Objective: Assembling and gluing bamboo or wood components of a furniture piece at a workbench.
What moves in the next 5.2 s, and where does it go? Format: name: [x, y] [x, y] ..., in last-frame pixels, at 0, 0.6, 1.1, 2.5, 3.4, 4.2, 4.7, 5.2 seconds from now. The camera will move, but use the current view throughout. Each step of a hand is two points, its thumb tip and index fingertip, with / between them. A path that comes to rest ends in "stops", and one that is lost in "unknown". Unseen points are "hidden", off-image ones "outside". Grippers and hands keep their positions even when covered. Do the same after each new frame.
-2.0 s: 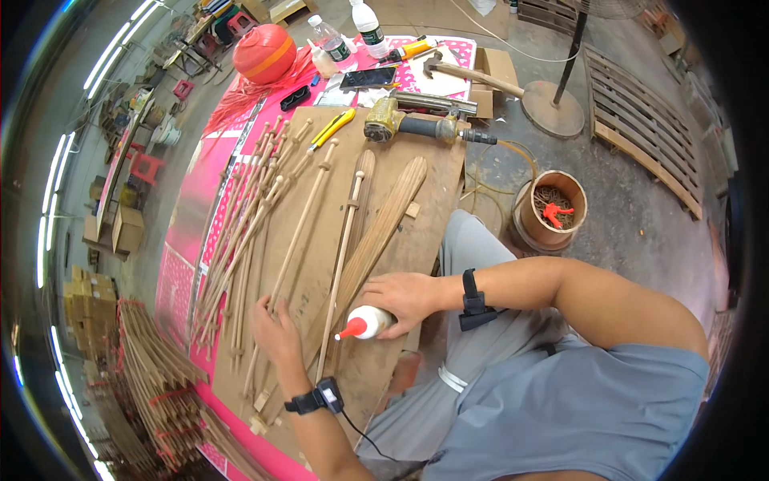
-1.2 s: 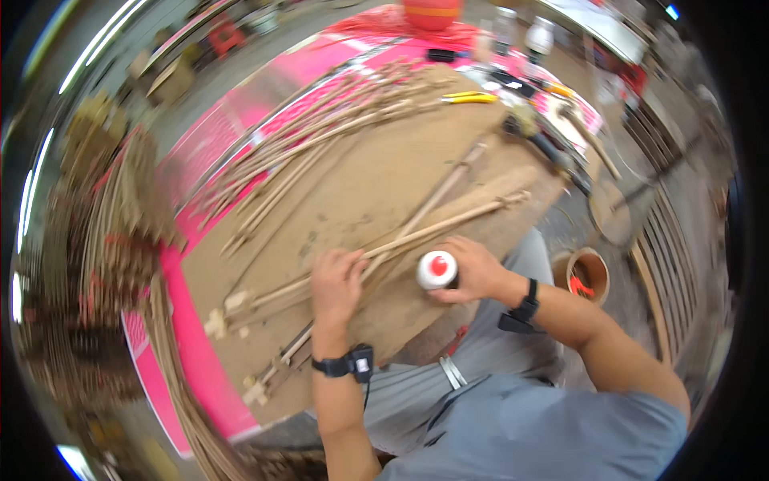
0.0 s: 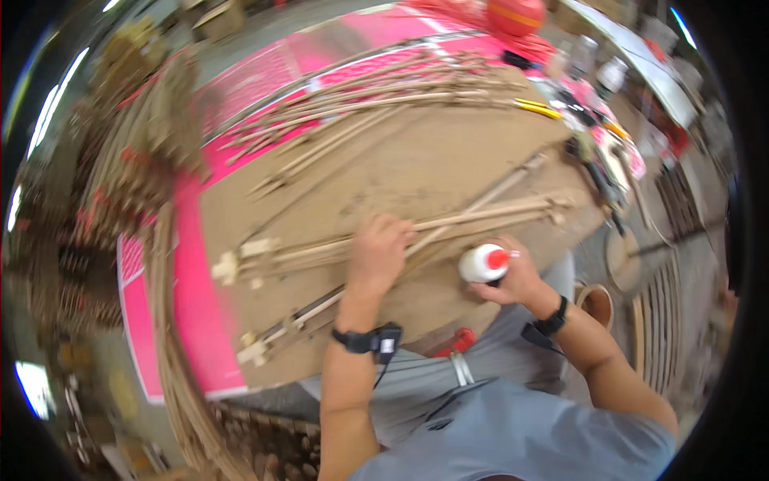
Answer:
white glue bottle with red nozzle: [484, 263] [465, 264] [465, 261] [593, 226] [582, 219] [578, 215] [576, 216] [577, 223]
wooden dowel rod with knob and collars: [402, 228] [455, 214] [432, 218] [449, 208] [445, 209] stops
left hand: [409, 237]/[407, 228] [385, 233]/[383, 224] [385, 231]/[384, 222] stops
right hand: [473, 286]/[482, 254] [462, 287]/[468, 247] [494, 281]/[456, 313] [576, 232]/[595, 213] [564, 223]/[584, 208] [561, 221]/[579, 206] [559, 221]/[578, 205] [559, 230]/[579, 213]

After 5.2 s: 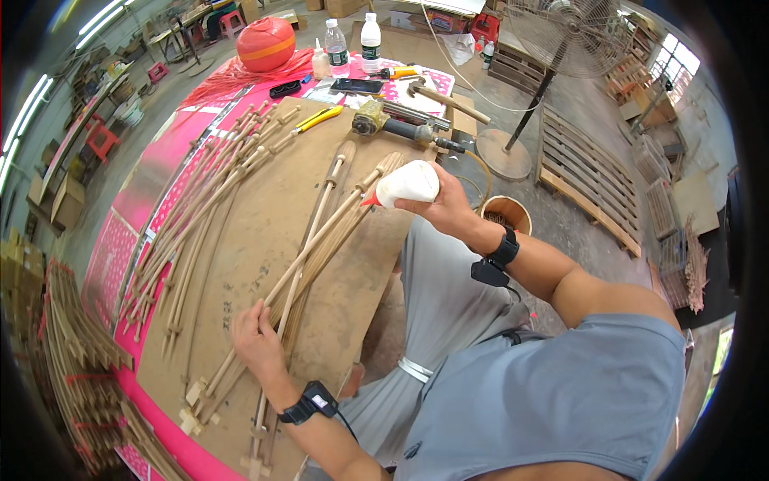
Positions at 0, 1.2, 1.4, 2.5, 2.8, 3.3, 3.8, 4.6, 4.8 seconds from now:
white glue bottle with red nozzle: [406, 185] [332, 259] [332, 259] [215, 404] [215, 411] [218, 408] [219, 406] [279, 291] [342, 295]
wooden dowel rod with knob and collars: [294, 266] [286, 281] [285, 282] [258, 300] [243, 322] [247, 317] [244, 323] [265, 303] [276, 297]
left hand: [264, 312]/[259, 305] [268, 309]/[263, 303] [268, 308]/[264, 302] [280, 306]/[264, 289] [279, 303]/[261, 284] [279, 298]/[265, 278] [277, 303]/[264, 283] [278, 300]/[272, 288] [278, 305]/[275, 297]
right hand: [395, 205]/[404, 175] [337, 279]/[334, 237] [337, 280]/[333, 236] [252, 381]/[210, 369] [247, 387]/[209, 380] [246, 376]/[211, 375] [248, 379]/[210, 373] [301, 260]/[291, 255] [356, 262]/[347, 290]

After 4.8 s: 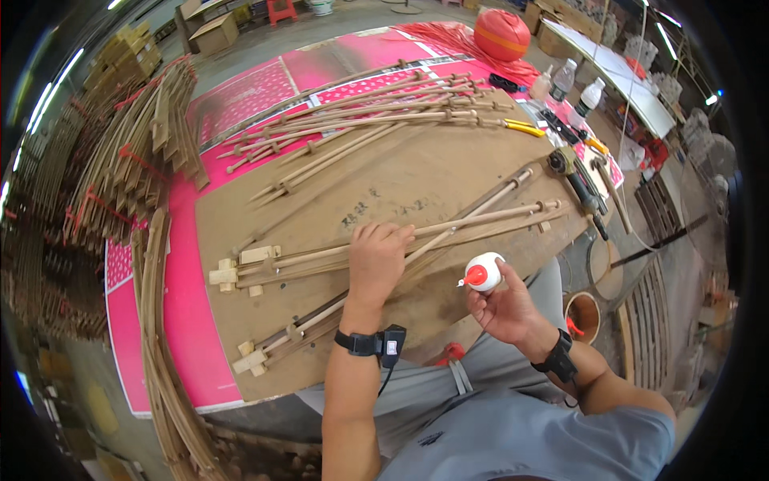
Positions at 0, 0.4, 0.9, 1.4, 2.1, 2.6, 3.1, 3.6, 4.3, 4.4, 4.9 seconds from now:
wooden dowel rod with knob and collars: [415, 233] [438, 227] [447, 223] [452, 226] [438, 230] [438, 230] [443, 231] [439, 234] stops
yellow pneumatic nail gun: [576, 182] [576, 182] [576, 182] [576, 182] [576, 182] [576, 182] [576, 182] [576, 182] [571, 171] [580, 160] [511, 190]
left hand: [411, 241]/[414, 233] [386, 247]/[390, 238] [381, 240]/[384, 230] [383, 242]/[386, 233] [384, 244]/[386, 234] [388, 244]/[389, 232] [410, 239]/[410, 230] [416, 241]/[416, 232] [421, 242]/[421, 233] stops
right hand: [499, 257]/[471, 274] [470, 261]/[445, 284] [506, 268]/[493, 302] [500, 220]/[500, 214] [465, 232]/[465, 228] [463, 233]/[465, 231] [464, 231]/[466, 230] [505, 205]/[510, 184] [566, 181]/[572, 173] [572, 170]/[579, 168] [500, 219]/[491, 195]

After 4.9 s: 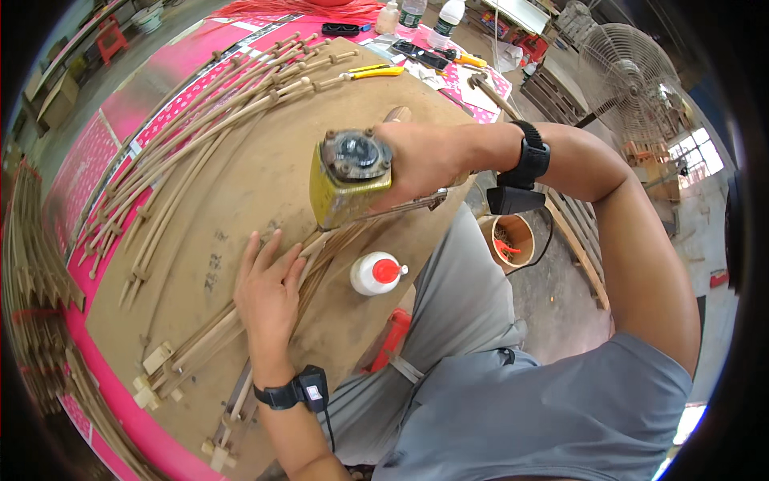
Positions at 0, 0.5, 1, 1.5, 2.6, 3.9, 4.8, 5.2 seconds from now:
white glue bottle with red nozzle: [376, 273] [376, 273] [376, 273] [376, 273] [376, 273] [376, 273] [360, 277] [336, 263]
wooden dowel rod with knob and collars: [309, 249] [308, 250] [310, 250] [312, 249] [312, 244] [290, 222] [159, 360] [225, 404]
crossed wooden slat frame with dowel: [312, 262] [312, 262] [312, 262] [312, 262] [312, 262] [298, 239] [204, 376] [255, 416]
yellow pneumatic nail gun: [373, 171] [364, 191] [365, 190] [374, 189] [442, 103] [452, 107] stops
right hand: [371, 211]/[349, 182] [367, 229]/[355, 208] [371, 229]/[354, 204] [370, 228]/[350, 205] [445, 128]/[437, 112] [433, 217]/[431, 201] [365, 300]/[352, 235] [342, 292]/[333, 257]

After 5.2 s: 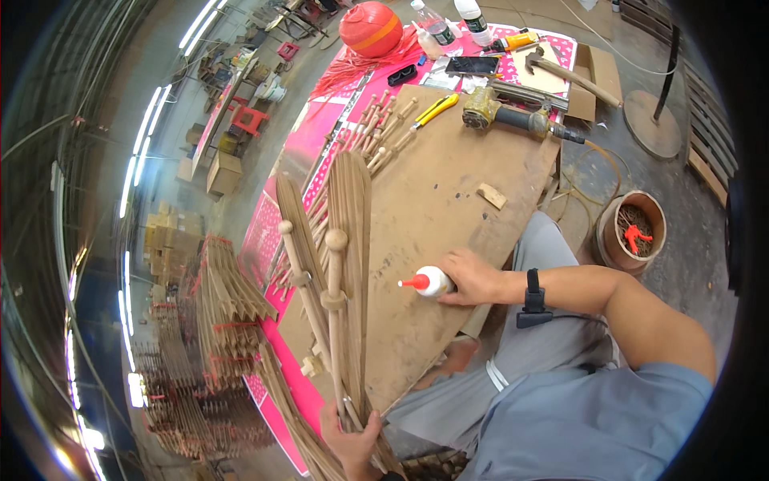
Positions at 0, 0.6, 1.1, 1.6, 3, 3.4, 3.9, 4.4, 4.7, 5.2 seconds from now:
wooden dowel rod with knob and collars: [336, 367] [355, 369] [346, 364] [400, 368] [411, 329] [314, 374] [275, 438] [279, 429] stops
crossed wooden slat frame with dowel: [348, 375] [366, 375] [359, 371] [407, 375] [418, 333] [323, 376] [288, 433] [289, 426] stops
left hand: [376, 415]/[346, 402] [395, 416]/[372, 406] [398, 417]/[378, 402] [424, 399]/[393, 386] [462, 438]/[436, 441] [405, 474]/outside outside outside stops
right hand: [443, 303]/[435, 277] [452, 343]/[433, 313] [441, 382]/[422, 362] [432, 413]/[425, 387] [401, 357]/[396, 357] [394, 379]/[378, 353] [411, 346]/[401, 327] stops

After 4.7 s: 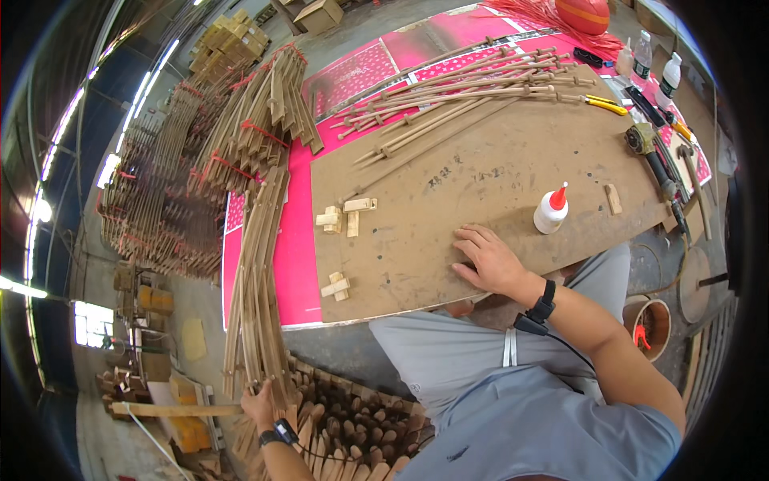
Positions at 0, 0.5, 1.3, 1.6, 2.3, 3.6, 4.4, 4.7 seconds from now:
left hand: [267, 381]/[257, 385] [271, 379]/[259, 382] [279, 378]/[259, 381] [264, 403]/[261, 404] [330, 428]/[325, 431] [306, 400]/[289, 394] [278, 432]/[267, 432] [269, 459]/[253, 456]
right hand: [457, 269]/[459, 246] [458, 266]/[460, 245] [463, 262]/[461, 241] [466, 257]/[463, 238] [477, 240]/[471, 222] [505, 240]/[493, 223] [499, 240]/[490, 223] [493, 237]/[483, 220]

